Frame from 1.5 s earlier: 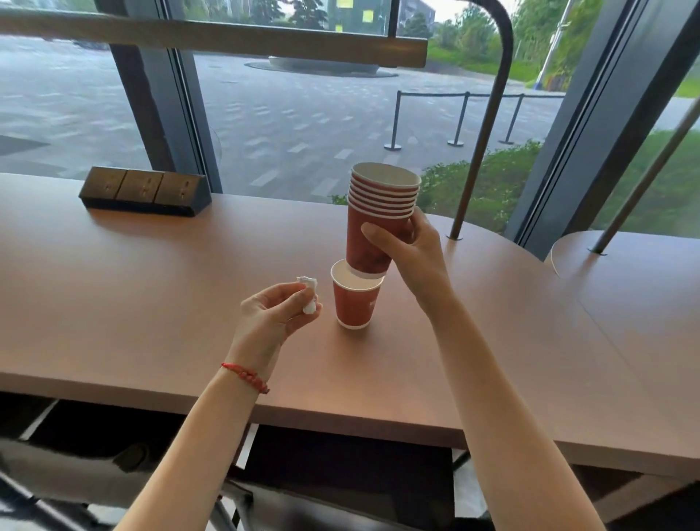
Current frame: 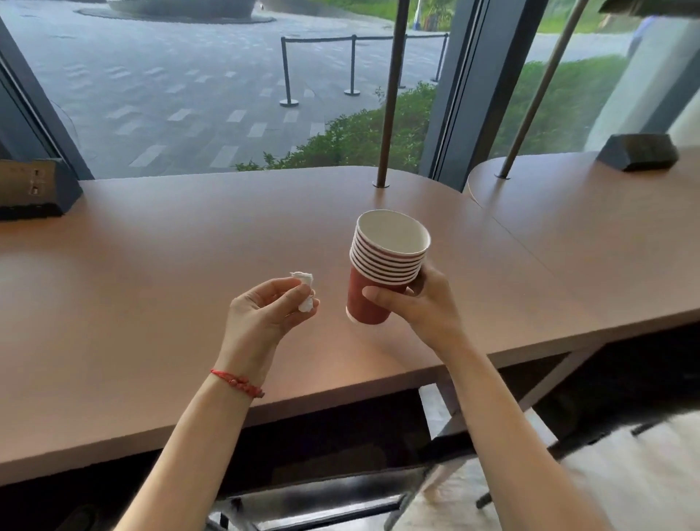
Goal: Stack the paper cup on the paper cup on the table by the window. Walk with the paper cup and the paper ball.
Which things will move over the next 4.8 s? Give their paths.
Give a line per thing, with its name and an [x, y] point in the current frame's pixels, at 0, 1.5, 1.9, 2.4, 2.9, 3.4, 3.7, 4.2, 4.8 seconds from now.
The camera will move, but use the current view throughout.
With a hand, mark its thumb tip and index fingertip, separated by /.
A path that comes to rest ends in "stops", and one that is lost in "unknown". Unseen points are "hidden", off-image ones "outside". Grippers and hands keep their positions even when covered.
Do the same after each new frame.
stack of red paper cups: [386, 261] outside hidden hidden hidden hidden hidden hidden hidden
crumpled white paper ball: [304, 290] outside outside hidden hidden hidden hidden hidden hidden
red paper cup: [367, 302] outside outside hidden hidden hidden hidden hidden hidden
left hand: [308, 288]/[310, 284] outside outside unknown
right hand: [362, 297]/[379, 258] outside outside unknown

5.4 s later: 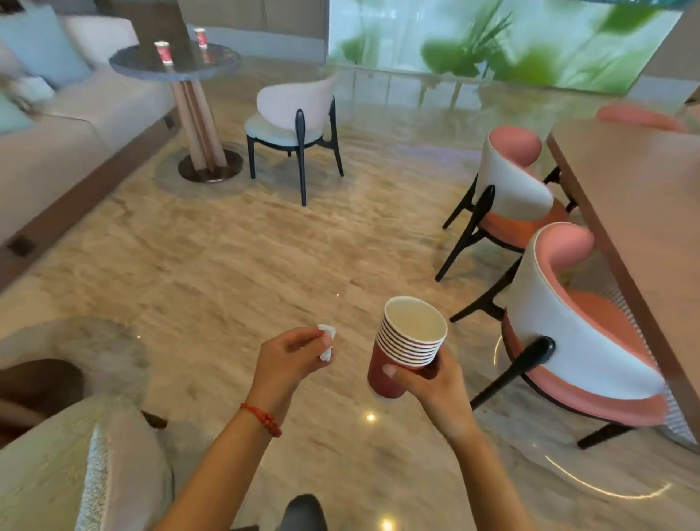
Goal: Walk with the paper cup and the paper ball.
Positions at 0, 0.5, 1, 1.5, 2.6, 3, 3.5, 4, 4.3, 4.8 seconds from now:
stack of red paper cups: [408, 340] [391, 204] [383, 137] [375, 96] [293, 48] [247, 49] [188, 55] [145, 48] [121, 40] [117, 39]
crumpled white paper ball: [327, 340] [339, 208] [343, 140] [345, 97] [274, 58] [237, 60] [178, 68] [131, 59] [107, 47] [98, 41]
red paper cup: [385, 377] [378, 225] [373, 153] [369, 109] [294, 57] [254, 57] [196, 63] [152, 56] [127, 48] [118, 46]
left hand: [331, 334]/[333, 330] [341, 208]/[344, 201] [344, 140]/[345, 135] [346, 96]/[347, 92] [274, 57]/[274, 55] [236, 59]/[236, 59] [178, 68]/[178, 68] [131, 60]/[130, 57] [107, 47]/[107, 46] [99, 40]/[98, 39]
right hand: [385, 372]/[405, 328] [377, 221]/[389, 196] [373, 150]/[380, 133] [368, 104]/[373, 95] [291, 53]/[291, 49] [252, 51]/[242, 53] [194, 59]/[185, 59] [149, 51]/[142, 51] [125, 46]/[118, 41] [117, 47]/[116, 38]

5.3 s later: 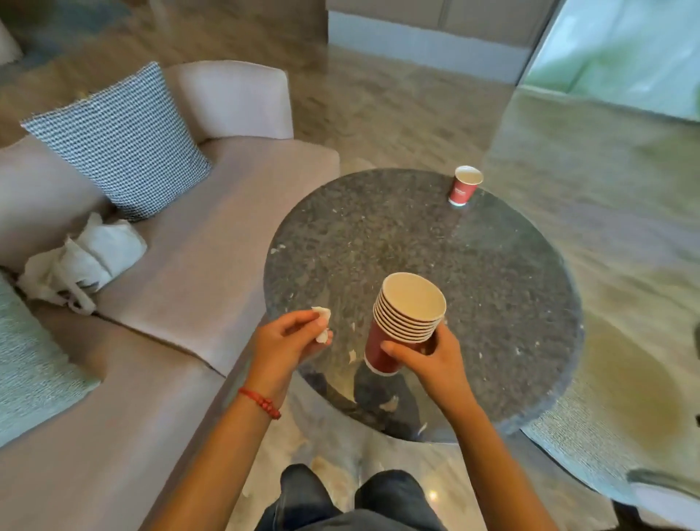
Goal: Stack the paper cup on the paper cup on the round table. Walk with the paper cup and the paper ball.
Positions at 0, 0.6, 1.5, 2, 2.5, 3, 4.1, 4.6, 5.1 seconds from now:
stack of red paper cups: [406, 316] [459, 277] [433, 288] [427, 306] [424, 301] [441, 330] outside outside outside
crumpled white paper ball: [322, 323] [368, 282] [372, 286] [372, 295] [369, 302] [378, 303] outside outside outside
red paper cup: [383, 351] [436, 299] [426, 310] hidden hidden hidden hidden hidden hidden
red paper cup: [425, 308] [425, 308] [425, 308] [425, 308] [416, 322] [411, 344] outside outside outside
left hand: [323, 318]/[322, 309] [369, 279]/[370, 271] [373, 285]/[372, 279] [373, 294]/[374, 288] [371, 301]/[372, 295] [382, 303]/[385, 297] outside outside outside
right hand: [385, 347]/[407, 301] [435, 294]/[461, 266] [413, 308]/[440, 278] [410, 334]/[433, 296] [405, 321]/[433, 300] [412, 343]/[445, 330] outside outside outside

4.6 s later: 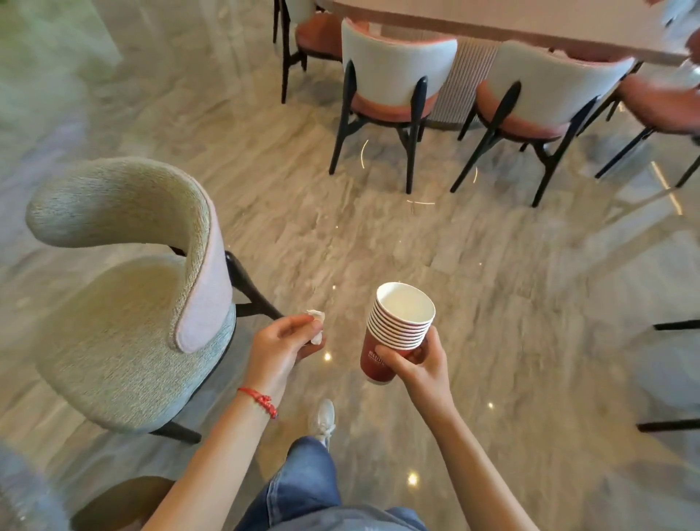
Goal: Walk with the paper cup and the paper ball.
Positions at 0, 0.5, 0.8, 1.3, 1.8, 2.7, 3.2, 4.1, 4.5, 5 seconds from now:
stack of red paper cups: [399, 321] [406, 187] [417, 143] [395, 94] [347, 45] [225, 40] [136, 22] outside outside outside
crumpled white paper ball: [316, 325] [329, 177] [354, 145] [352, 101] [315, 60] [211, 60] [108, 43] outside outside outside
red paper cup: [378, 361] [383, 169] [405, 124] [389, 70] [342, 12] outside outside outside outside outside
left hand: [320, 322]/[320, 318] [333, 173]/[335, 173] [357, 144]/[359, 142] [354, 102]/[356, 101] [317, 61]/[319, 59] [211, 59]/[209, 57] [109, 42]/[106, 39] outside outside outside
right hand: [376, 352]/[398, 321] [384, 210]/[405, 188] [401, 162]/[417, 144] [385, 110]/[396, 95] [342, 55]/[349, 45] [233, 50]/[224, 43] [144, 36]/[136, 24] outside outside outside

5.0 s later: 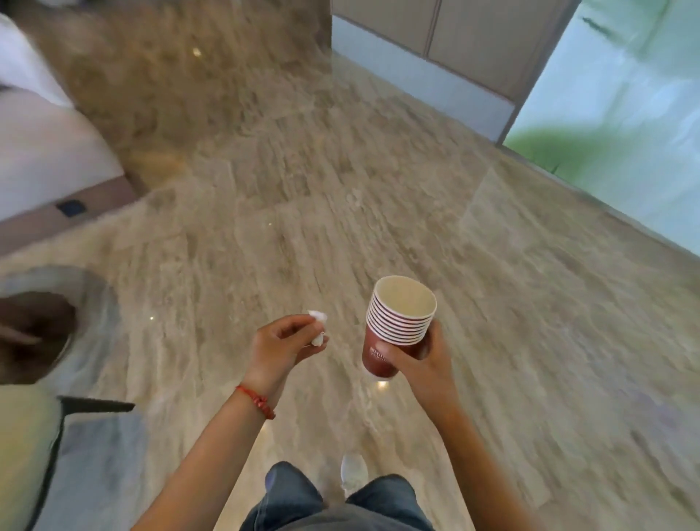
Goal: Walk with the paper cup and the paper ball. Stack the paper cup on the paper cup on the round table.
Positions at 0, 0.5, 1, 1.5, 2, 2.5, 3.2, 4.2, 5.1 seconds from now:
stack of red paper cups: [400, 313] [292, 220] [208, 133] [159, 65] [85, 40] outside outside outside outside
crumpled white paper ball: [317, 326] [227, 255] [149, 155] [110, 92] [43, 70] outside outside outside outside
red paper cup: [380, 356] [288, 256] [203, 160] [162, 86] [95, 60] outside outside outside hidden
left hand: [320, 324]/[323, 324] [228, 253]/[230, 252] [150, 153]/[152, 152] [111, 92]/[113, 89] [44, 71]/[45, 68] outside outside outside outside
right hand: [375, 350]/[402, 309] [281, 246]/[292, 220] [195, 147]/[212, 137] [155, 78]/[162, 71] [86, 52]/[89, 48] outside outside outside outside

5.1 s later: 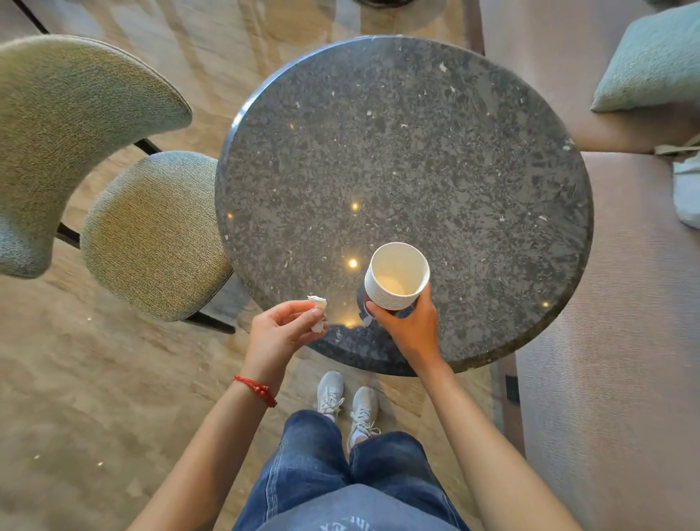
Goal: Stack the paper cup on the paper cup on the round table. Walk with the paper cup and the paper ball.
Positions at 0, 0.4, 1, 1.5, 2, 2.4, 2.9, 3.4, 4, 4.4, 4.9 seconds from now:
stack of red paper cups: [396, 278] [376, 285] [131, 394] outside outside outside outside outside outside outside outside
crumpled white paper ball: [317, 312] [281, 337] [44, 516] outside outside outside outside outside outside outside outside
red paper cup: [387, 310] [359, 336] [141, 462] outside outside outside outside outside outside outside outside
left hand: [320, 311]/[321, 304] [285, 334]/[286, 329] [40, 514]/[42, 505] outside outside outside outside outside outside outside outside
right hand: [365, 304]/[398, 273] [353, 331]/[371, 287] [138, 457]/[130, 397] outside outside outside outside outside outside outside outside

